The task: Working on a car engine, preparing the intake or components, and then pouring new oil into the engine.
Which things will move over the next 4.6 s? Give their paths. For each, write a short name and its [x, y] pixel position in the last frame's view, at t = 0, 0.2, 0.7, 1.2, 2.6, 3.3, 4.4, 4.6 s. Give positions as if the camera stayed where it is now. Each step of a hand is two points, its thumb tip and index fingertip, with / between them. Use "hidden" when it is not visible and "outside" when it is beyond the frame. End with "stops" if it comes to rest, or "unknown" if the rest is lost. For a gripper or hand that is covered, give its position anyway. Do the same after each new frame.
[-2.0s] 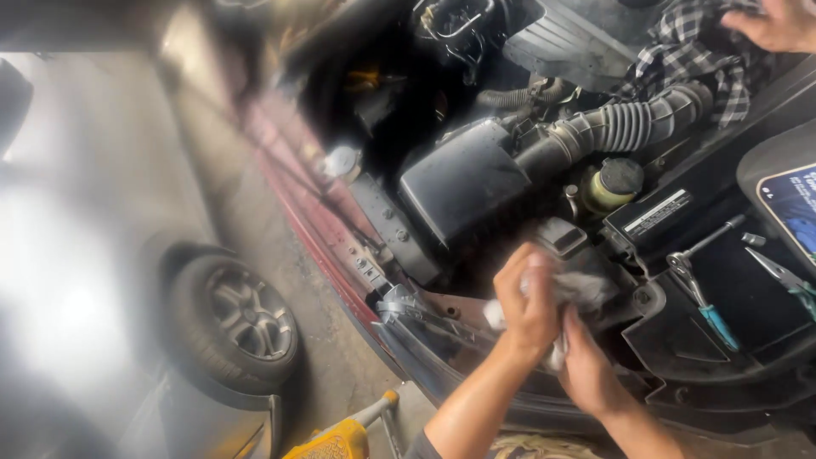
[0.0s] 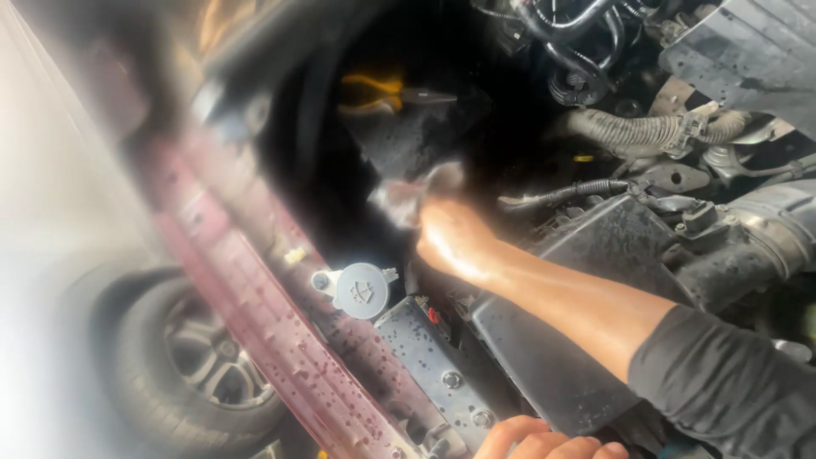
dirty white striped rag: [414, 194] [426, 218] [567, 168] [428, 161] [565, 132] [533, 243] [524, 252] [525, 257]
left hand: [605, 445]/[600, 446] outside/[609, 433] [389, 127]/[376, 71] [371, 138]/[358, 112] [434, 117]/[392, 96] [528, 302]/[544, 283] [540, 332]/[551, 303] [543, 331]/[550, 305]
right hand: [434, 207]/[437, 210] [456, 215]/[439, 210] [618, 136]/[558, 153] [441, 164]/[427, 142] [569, 107]/[574, 66] outside stops

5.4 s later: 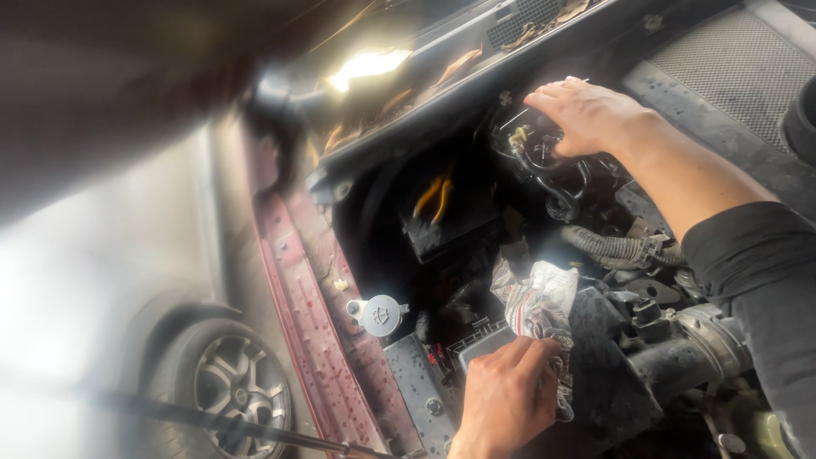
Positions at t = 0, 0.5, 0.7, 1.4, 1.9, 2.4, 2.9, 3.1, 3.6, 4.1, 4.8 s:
dirty white striped rag: [538, 312] [542, 309] [539, 309] [532, 311] [535, 309] [532, 308] [536, 312] [539, 310] [538, 330] [542, 312] [541, 309]
left hand: [545, 370]/[556, 350] [547, 377]/[561, 354] [543, 374]/[556, 352] [526, 363]/[542, 347] [532, 363]/[547, 348] [528, 358]/[543, 343] [534, 366]/[548, 349] [539, 363]/[555, 349] [549, 379]/[563, 362] [551, 367]/[562, 351] [550, 369]/[561, 350]
right hand: [557, 149]/[528, 95] [558, 135]/[546, 110] [559, 128]/[544, 112] [549, 133]/[527, 96] [542, 112]/[534, 101] [547, 140]/[520, 78] [546, 117]/[531, 96] [551, 128]/[535, 107] [565, 144]/[538, 92] [566, 127]/[552, 99] [556, 135]/[541, 101]

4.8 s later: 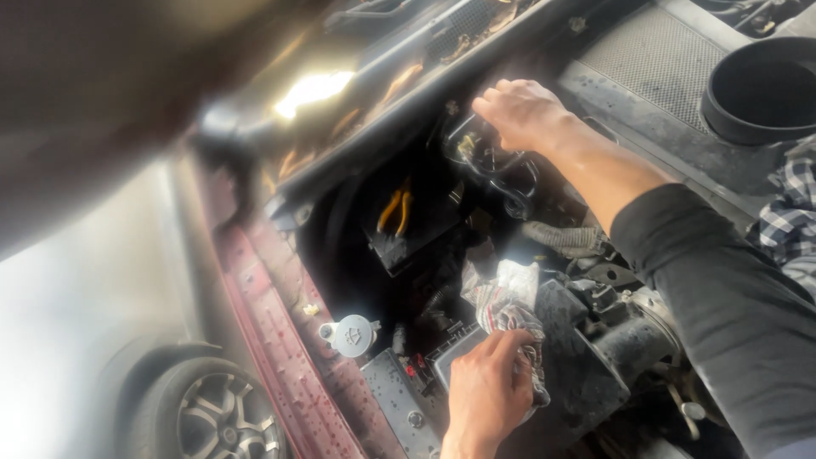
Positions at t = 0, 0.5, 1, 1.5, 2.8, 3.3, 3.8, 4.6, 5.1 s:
left hand: [523, 363]/[530, 343] [513, 359]/[521, 343] [505, 351]/[515, 338] [497, 352]/[509, 335] [509, 356]/[519, 340] [516, 356]/[523, 338] [514, 354]/[522, 336] [519, 358]/[525, 339] [520, 358]/[524, 334]
right hand: [505, 141]/[486, 112] [499, 153]/[486, 120] [499, 137]/[488, 110] [496, 123]/[485, 106] [499, 139]/[484, 114] [501, 143]/[486, 115] [501, 135]/[482, 99] [503, 149]/[482, 114] [508, 142]/[481, 117]

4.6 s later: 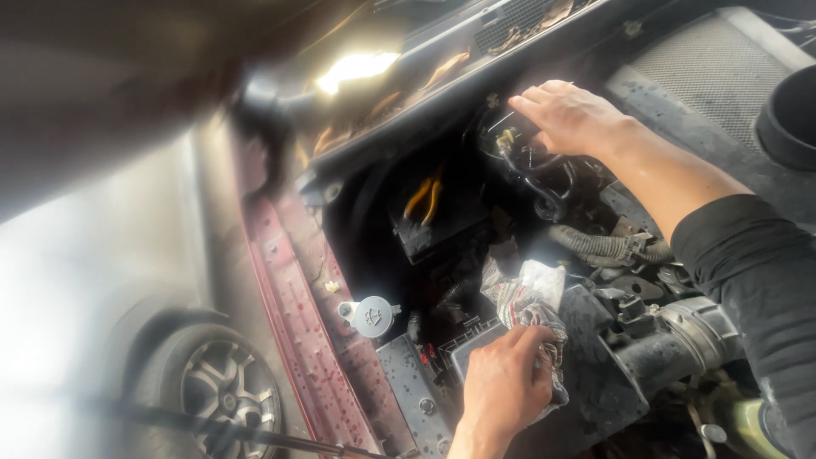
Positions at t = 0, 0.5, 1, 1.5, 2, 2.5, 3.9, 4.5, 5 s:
dirty white striped rag: [528, 303] [522, 299] [530, 308] [544, 334] outside outside outside outside outside
yellow-handled pliers: [426, 195] [426, 195] [426, 195] [492, 221] outside outside hidden outside outside
left hand: [543, 359]/[551, 340] [544, 359]/[551, 335] [556, 357]/[553, 348] [546, 349]/[540, 341] outside outside outside outside outside
right hand: [538, 141]/[518, 103] [544, 134]/[517, 106] [417, 181]/[442, 158] [483, 244]/[484, 220] outside outside outside outside outside

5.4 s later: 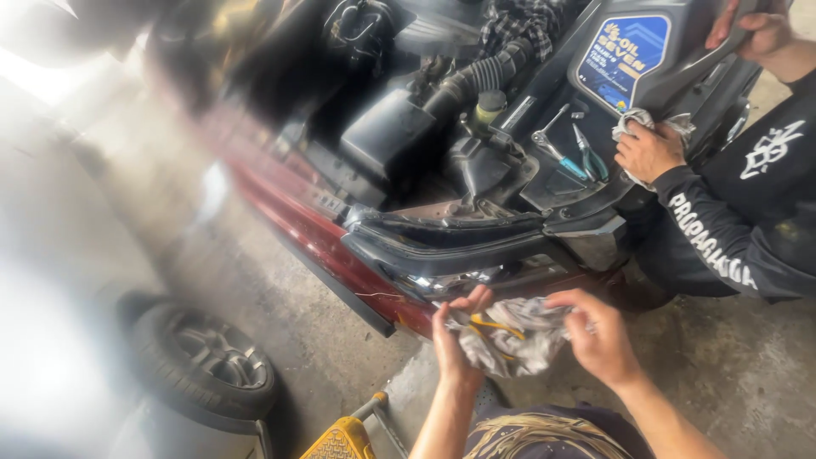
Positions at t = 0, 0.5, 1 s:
dirty white striped rag: [516, 334] outside [717, 376]
yellow-handled pliers: [487, 324] [557, 336] hidden
left hand: [445, 305]/[467, 301] [524, 309]/[543, 317] [594, 353]/[604, 335]
right hand: [574, 316]/[554, 304] outside [628, 373]/[607, 363]

